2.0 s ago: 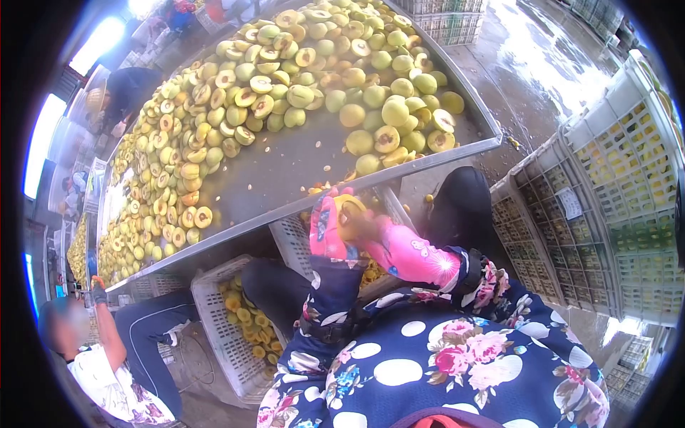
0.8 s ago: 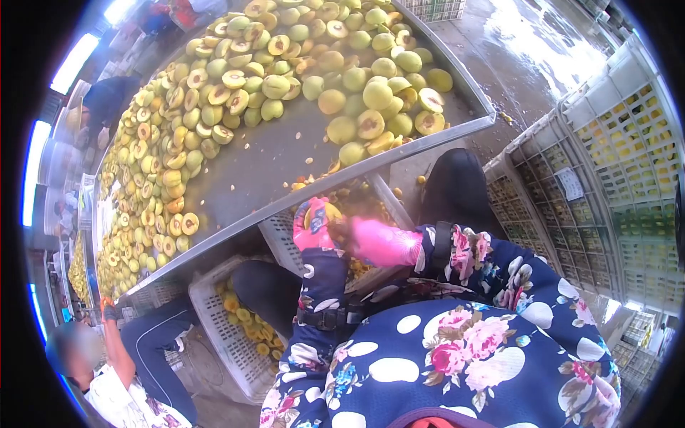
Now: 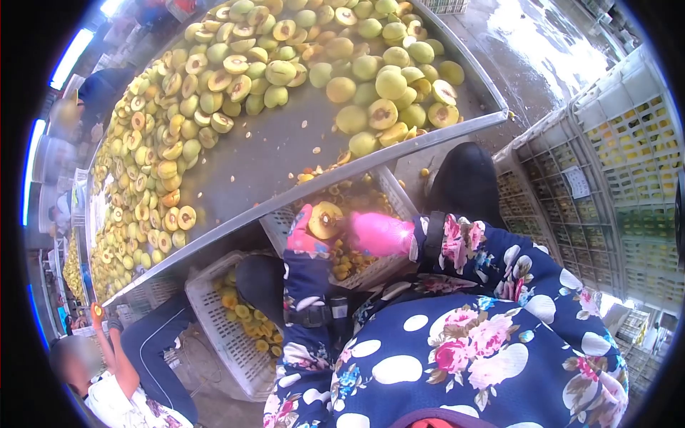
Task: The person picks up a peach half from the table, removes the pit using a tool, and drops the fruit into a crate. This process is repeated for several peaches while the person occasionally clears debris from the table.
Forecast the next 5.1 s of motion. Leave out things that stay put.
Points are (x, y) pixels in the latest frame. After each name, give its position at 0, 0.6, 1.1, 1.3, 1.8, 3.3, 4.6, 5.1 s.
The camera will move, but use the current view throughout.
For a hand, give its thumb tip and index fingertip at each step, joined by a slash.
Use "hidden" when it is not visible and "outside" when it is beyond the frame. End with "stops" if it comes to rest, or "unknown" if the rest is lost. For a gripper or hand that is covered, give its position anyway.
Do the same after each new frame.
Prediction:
pitting tool: (345, 226) (337, 229) (340, 228) (343, 230) (342, 222) (382, 210) (374, 224) (364, 247)
peach half: (325, 220) (325, 218) (335, 218) (338, 219) (308, 221) hidden hidden hidden
peach half: (351, 119) (351, 119) (351, 119) (351, 119) (351, 119) (310, 174) (354, 214) (354, 223)
left hand: (307, 206)/(318, 200) (314, 202)/(321, 199) (320, 202)/(327, 199) (326, 202)/(334, 201) (288, 204)/(300, 197) (281, 157)/(316, 150) (347, 197)/(354, 193) (319, 211)/(339, 198)
right hand: (354, 241)/(352, 236) (342, 246)/(345, 248) (347, 245)/(360, 252) (352, 246)/(368, 251) (352, 246)/(374, 252) (387, 232)/(389, 232) (387, 248)/(390, 241) (384, 267)/(401, 275)

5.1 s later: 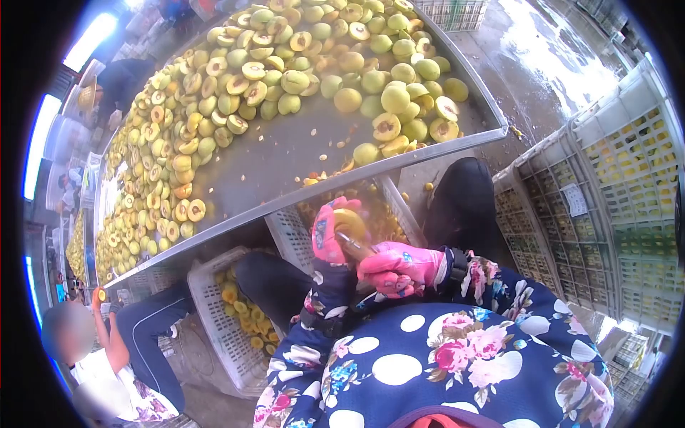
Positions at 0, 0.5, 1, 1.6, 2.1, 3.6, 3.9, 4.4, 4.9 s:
pitting tool: (355, 247) (363, 251) (372, 234) (364, 205) (372, 200) (363, 230) (365, 232) (354, 233) (354, 229)
peach half: (348, 101) (348, 101) (350, 95) (325, 180) (358, 200) (347, 214) (354, 216) (350, 216) (348, 214)
left hand: (318, 212)/(337, 202) (210, 244)/(205, 238) (359, 88)/(344, 90) (295, 158)/(327, 154) (324, 184)/(350, 175) (323, 209)/(336, 185) (339, 195)/(349, 193) (328, 199)/(341, 194) (322, 196)/(336, 192)
right hand: (372, 267)/(389, 277) (372, 265)/(380, 261) (378, 247)/(386, 245) (370, 229)/(372, 221) (372, 219)/(368, 214) (364, 249)/(370, 242) (364, 251)/(371, 244) (360, 250)/(363, 265) (366, 247)/(367, 262)

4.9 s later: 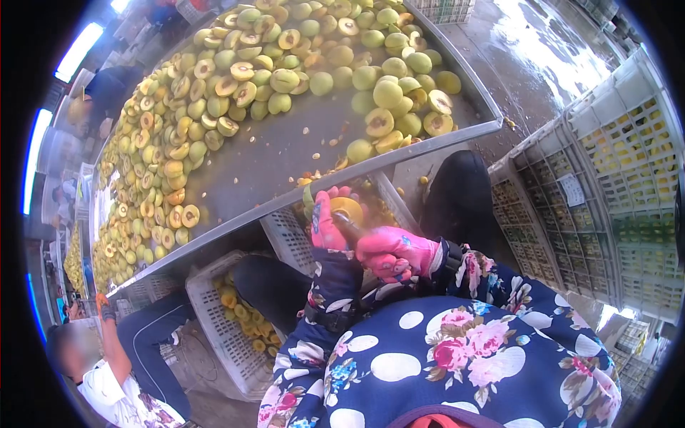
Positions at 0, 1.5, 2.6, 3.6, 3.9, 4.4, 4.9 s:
pitting tool: (351, 229) (379, 243) (366, 229) (362, 246) (386, 233) (388, 216) (355, 218)
peach half: (379, 122) (380, 124) (351, 212) hidden hidden hidden hidden
peach half: (360, 151) (360, 151) (360, 151) (360, 151) (365, 149) (306, 151) (329, 202)
left hand: (317, 196)/(331, 191) (384, 123)/(366, 112) (335, 189)/(353, 192) (237, 223)/(230, 207) (367, 154)/(379, 133) (290, 136)/(319, 131) (308, 184)/(333, 179)
right hand: (365, 247)/(366, 262) (387, 265)/(394, 263) (377, 250)/(380, 239) (374, 261)/(381, 254) (390, 249)/(400, 250) (391, 236)/(396, 239) (361, 239)/(364, 237)

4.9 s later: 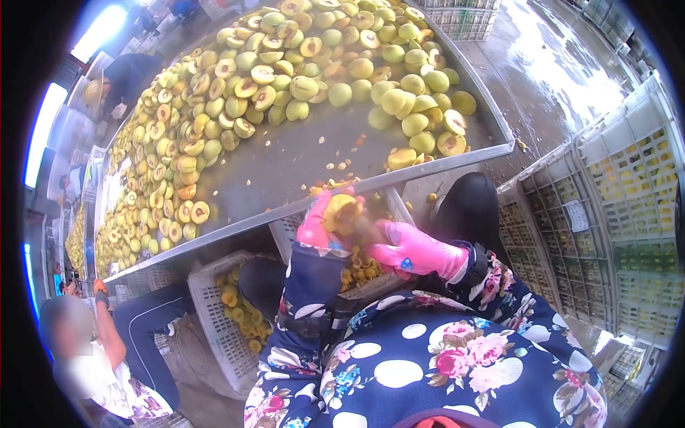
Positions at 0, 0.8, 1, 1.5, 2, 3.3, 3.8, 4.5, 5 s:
pitting tool: (366, 231) (364, 249) (350, 253) (360, 262) (391, 246) (366, 228) (365, 236) (364, 245) (369, 270)
peach half: (341, 213) (348, 230) (338, 234) hidden hidden hidden hidden hidden hidden
peach half: (394, 102) (394, 102) (394, 102) (394, 102) (397, 94) (347, 218) (343, 224) (350, 230) (226, 272)
left hand: (323, 194)/(348, 191) (332, 212)/(350, 214) (314, 219)/(336, 214) (203, 248)/(204, 243) (395, 93)/(386, 86) (328, 203)/(347, 195) (321, 206)/(341, 197) (338, 211)/(352, 209) (216, 256)/(221, 250)
right hand: (370, 252)/(373, 249) (366, 269)/(376, 276) (362, 274)/(383, 283) (368, 272)/(375, 271) (396, 257)/(401, 257) (362, 248)/(365, 234) (365, 257)/(373, 243) (367, 268)/(376, 273) (374, 284)/(380, 275)

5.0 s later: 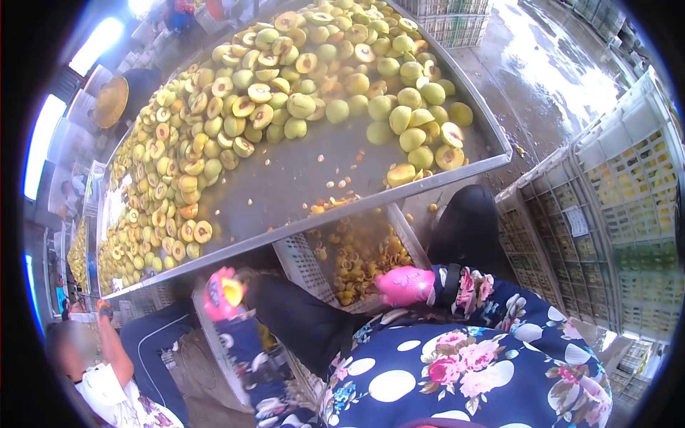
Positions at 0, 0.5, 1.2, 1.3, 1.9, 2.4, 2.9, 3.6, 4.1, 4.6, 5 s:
pitting tool: (371, 286) (377, 257) (366, 222) (366, 216) (371, 245) (365, 253) (367, 257) (355, 268) (365, 270) (375, 253) (358, 212)
peach half: (337, 111) (337, 111) (328, 201) (340, 212) (342, 236) (351, 241) (356, 242) (344, 244) hidden hidden hidden
peach half: (301, 106) (301, 106) (301, 106) (301, 106) (301, 106) (301, 106) (301, 106) (301, 106) (301, 106) (295, 112) (315, 194)
small green leaf: hidden hidden hidden hidden hidden hidden hidden hidden hidden (295, 123) (319, 201)
left hand: (221, 275)/(225, 270) (323, 111)/(313, 101) (307, 182)/(332, 174) (319, 198)/(340, 186) (318, 224)/(339, 207) (329, 228)/(342, 216) (346, 232)/(350, 222) (319, 237)/(318, 223) (236, 197)/(226, 182) (293, 108)/(298, 98) (289, 177)/(312, 168)
right hand: (377, 299)/(383, 289) (386, 272)/(396, 268) (369, 240)/(370, 242) (366, 236)/(365, 237) (374, 267)/(379, 256) (367, 274)/(370, 258) (372, 279)/(367, 268) (369, 288)/(377, 296) (371, 286)/(383, 284) (377, 267)/(383, 268) (364, 234)/(364, 234)

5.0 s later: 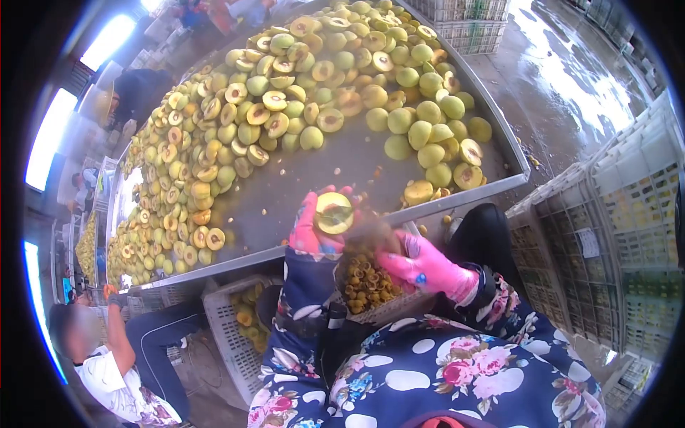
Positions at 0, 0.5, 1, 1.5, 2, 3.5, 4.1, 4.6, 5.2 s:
pitting tool: (377, 235) (389, 235) (413, 227) (374, 286) (367, 285) (363, 272) (374, 288) (372, 293) (375, 294)
peach half: (333, 213) (334, 254) (345, 272) (349, 273) (352, 271) (340, 265) (337, 281) (351, 290) (357, 290)
small green leaf: (335, 215) (342, 242) (409, 198) (396, 194) (383, 191) stops
left hand: (307, 196)/(330, 187) (307, 240)/(327, 226) (313, 259)/(335, 243) (318, 262)/(345, 244) (328, 260)/(345, 247) (321, 256)/(336, 245) (311, 269)/(339, 258) (326, 274)/(357, 266) (341, 270)/(365, 272)
right hand: (382, 258)/(382, 256) (391, 259)/(391, 243) (398, 247)/(398, 241) (378, 312)/(384, 299) (372, 308)/(376, 297) (367, 286)/(371, 276) (379, 305)/(386, 294) (379, 311)/(386, 299) (385, 310)/(390, 301)

